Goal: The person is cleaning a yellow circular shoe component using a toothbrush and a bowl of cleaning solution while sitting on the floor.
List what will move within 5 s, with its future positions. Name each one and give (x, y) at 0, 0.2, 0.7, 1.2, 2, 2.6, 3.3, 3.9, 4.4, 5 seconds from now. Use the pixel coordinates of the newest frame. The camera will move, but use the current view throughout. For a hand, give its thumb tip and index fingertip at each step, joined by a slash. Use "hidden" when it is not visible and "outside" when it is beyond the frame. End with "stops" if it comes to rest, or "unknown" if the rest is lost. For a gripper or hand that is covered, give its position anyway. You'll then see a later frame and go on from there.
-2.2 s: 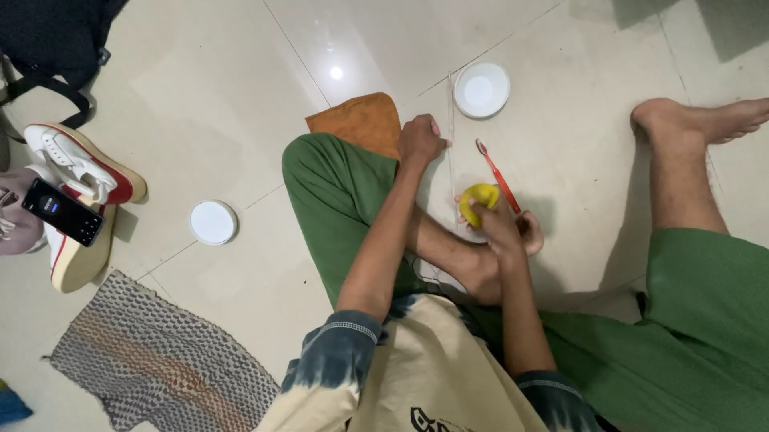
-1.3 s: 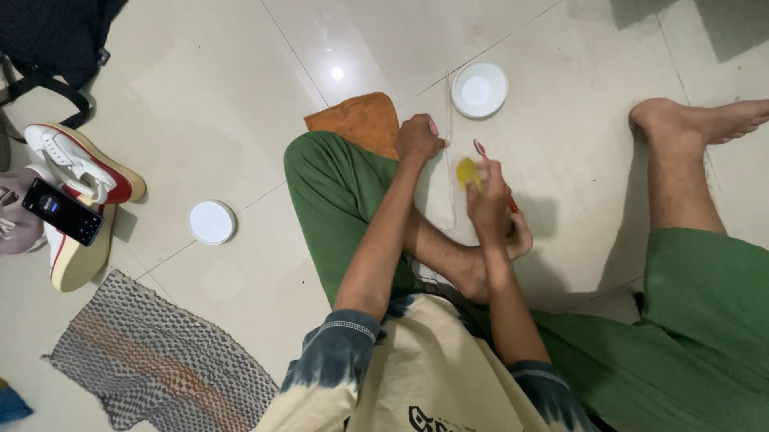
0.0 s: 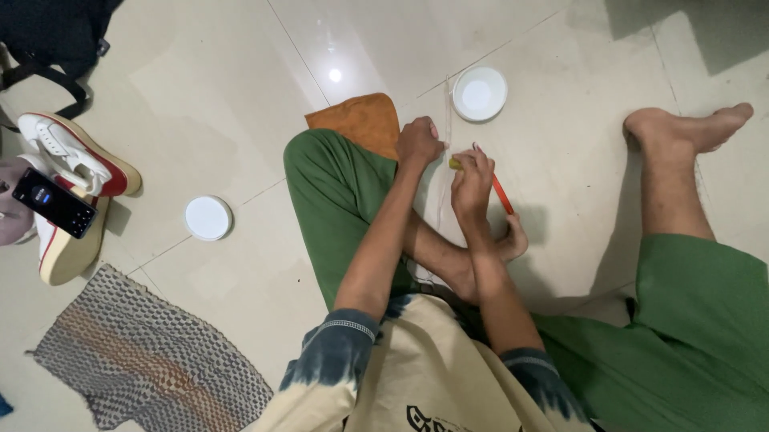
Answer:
round yellow sponge: (458, 164) (446, 160) (449, 160) (452, 160) (442, 206) (441, 226) (449, 161) (445, 219) (501, 212) (553, 173)
white shoelace: (446, 178) (442, 171) (443, 173) (443, 179) (445, 173) (446, 173) (446, 183) (448, 173) (445, 181) (440, 204)
left hand: (439, 144)/(435, 141) (438, 144)/(434, 140) (443, 144)/(435, 140) (438, 143)/(434, 140) (442, 144)/(435, 140) (446, 143)/(437, 140) (439, 143)/(435, 140) (444, 143)/(436, 139) (441, 154)/(435, 148) (437, 182)/(438, 155)
right hand: (460, 163)/(459, 154) (448, 169)/(443, 157) (439, 215)/(437, 204) (452, 155)/(457, 155) (443, 203)/(449, 204) (444, 225)/(449, 228) (449, 157)/(460, 158) (446, 212)/(453, 213) (512, 206)/(515, 200) (533, 196)/(564, 184)

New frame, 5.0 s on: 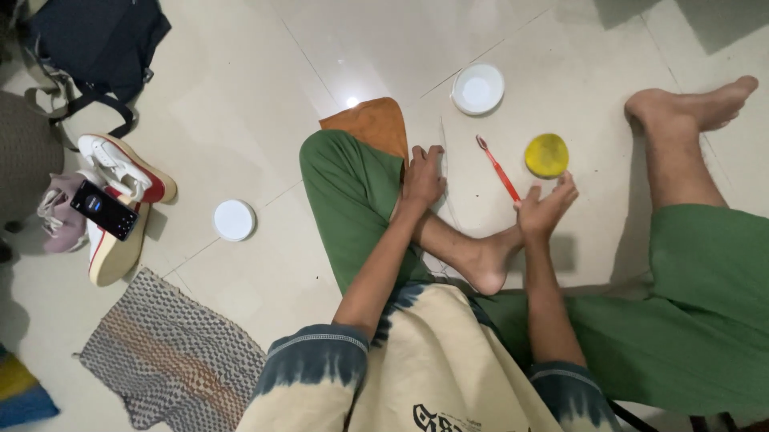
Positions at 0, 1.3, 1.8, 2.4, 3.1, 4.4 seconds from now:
red toothbrush: (499, 169) (507, 158) (505, 111) (494, 119) (494, 122) (479, 190)
left hand: (441, 178)/(440, 152) (447, 196)/(440, 140) (426, 164)/(440, 144) (448, 181)/(442, 140) (452, 190)/(438, 136) (452, 193)/(438, 133)
right hand: (537, 188)/(566, 172) (516, 182)/(516, 176) (519, 126)/(515, 121) (506, 129)/(507, 128) (506, 137)/(506, 132) (489, 198)/(495, 207)

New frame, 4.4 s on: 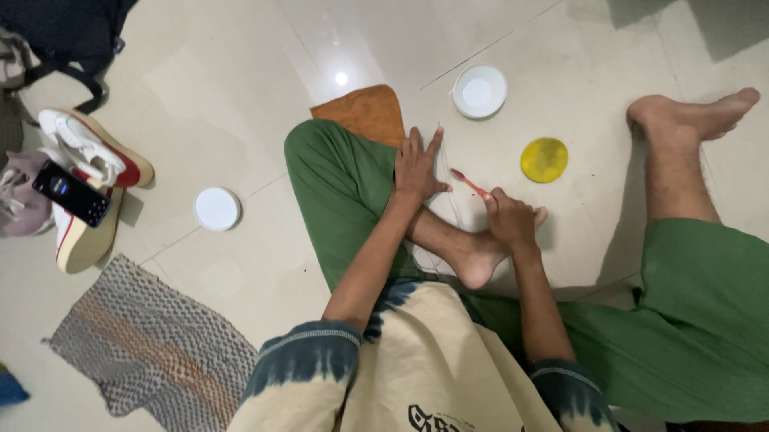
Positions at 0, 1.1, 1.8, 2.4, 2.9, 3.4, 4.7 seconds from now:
red toothbrush: (478, 190) (476, 195) (471, 194) (470, 188) (471, 185) (469, 186) (460, 185)
right hand: (487, 197)/(492, 206) (481, 199)/(489, 206) (478, 197)/(480, 206) (477, 191)/(478, 199) (476, 187)/(479, 196) (476, 190)/(478, 197) (466, 191)/(467, 196)

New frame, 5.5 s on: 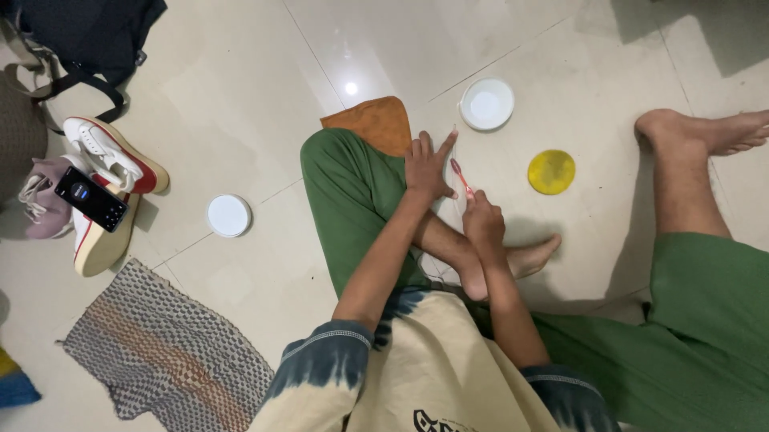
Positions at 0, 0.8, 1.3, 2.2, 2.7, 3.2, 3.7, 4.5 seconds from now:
red toothbrush: (466, 188) (472, 208) (483, 208) (473, 207) (480, 199) (474, 204) stops
right hand: (470, 193)/(473, 202) (479, 211)/(480, 220) (487, 211)/(494, 222) (479, 212)/(479, 209) (485, 206)/(479, 193) (481, 211)/(473, 202) stops

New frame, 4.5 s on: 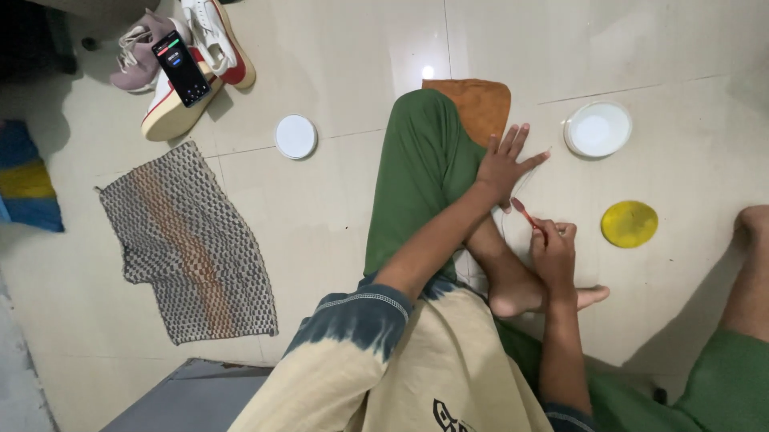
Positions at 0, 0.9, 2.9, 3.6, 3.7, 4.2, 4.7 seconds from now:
red toothbrush: (531, 222) (534, 214) (529, 240) (527, 240) (527, 239) (538, 225) (542, 216)
white shoelace: (505, 217) (503, 219) (525, 210) (525, 210) (525, 210) (525, 210) (509, 218)
right hand: (538, 230)/(535, 220) (540, 226)/(536, 216) (526, 253)/(533, 246) (525, 253)/(530, 246) (525, 253)/(531, 245) (535, 248)/(540, 234) (546, 228)/(549, 221)

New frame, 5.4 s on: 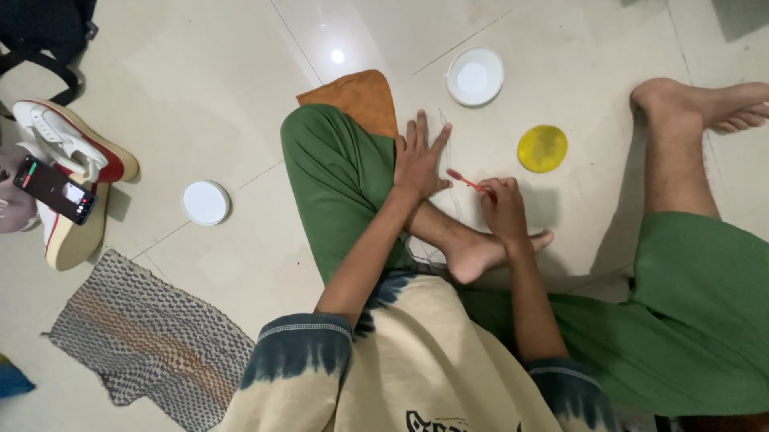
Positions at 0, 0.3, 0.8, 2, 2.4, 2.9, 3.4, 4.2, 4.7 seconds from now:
red toothbrush: (475, 186) (474, 172) (474, 187) (470, 180) (468, 177) (469, 181) (470, 183) (472, 170) (466, 167)
right hand: (483, 194)/(480, 185) (482, 179)/(480, 172) (482, 192)/(483, 192) (476, 191)/(479, 188) (474, 184)/(477, 181) (473, 189)/(478, 185) (478, 190)/(480, 187) (477, 178)/(477, 175) (474, 181)/(475, 176)

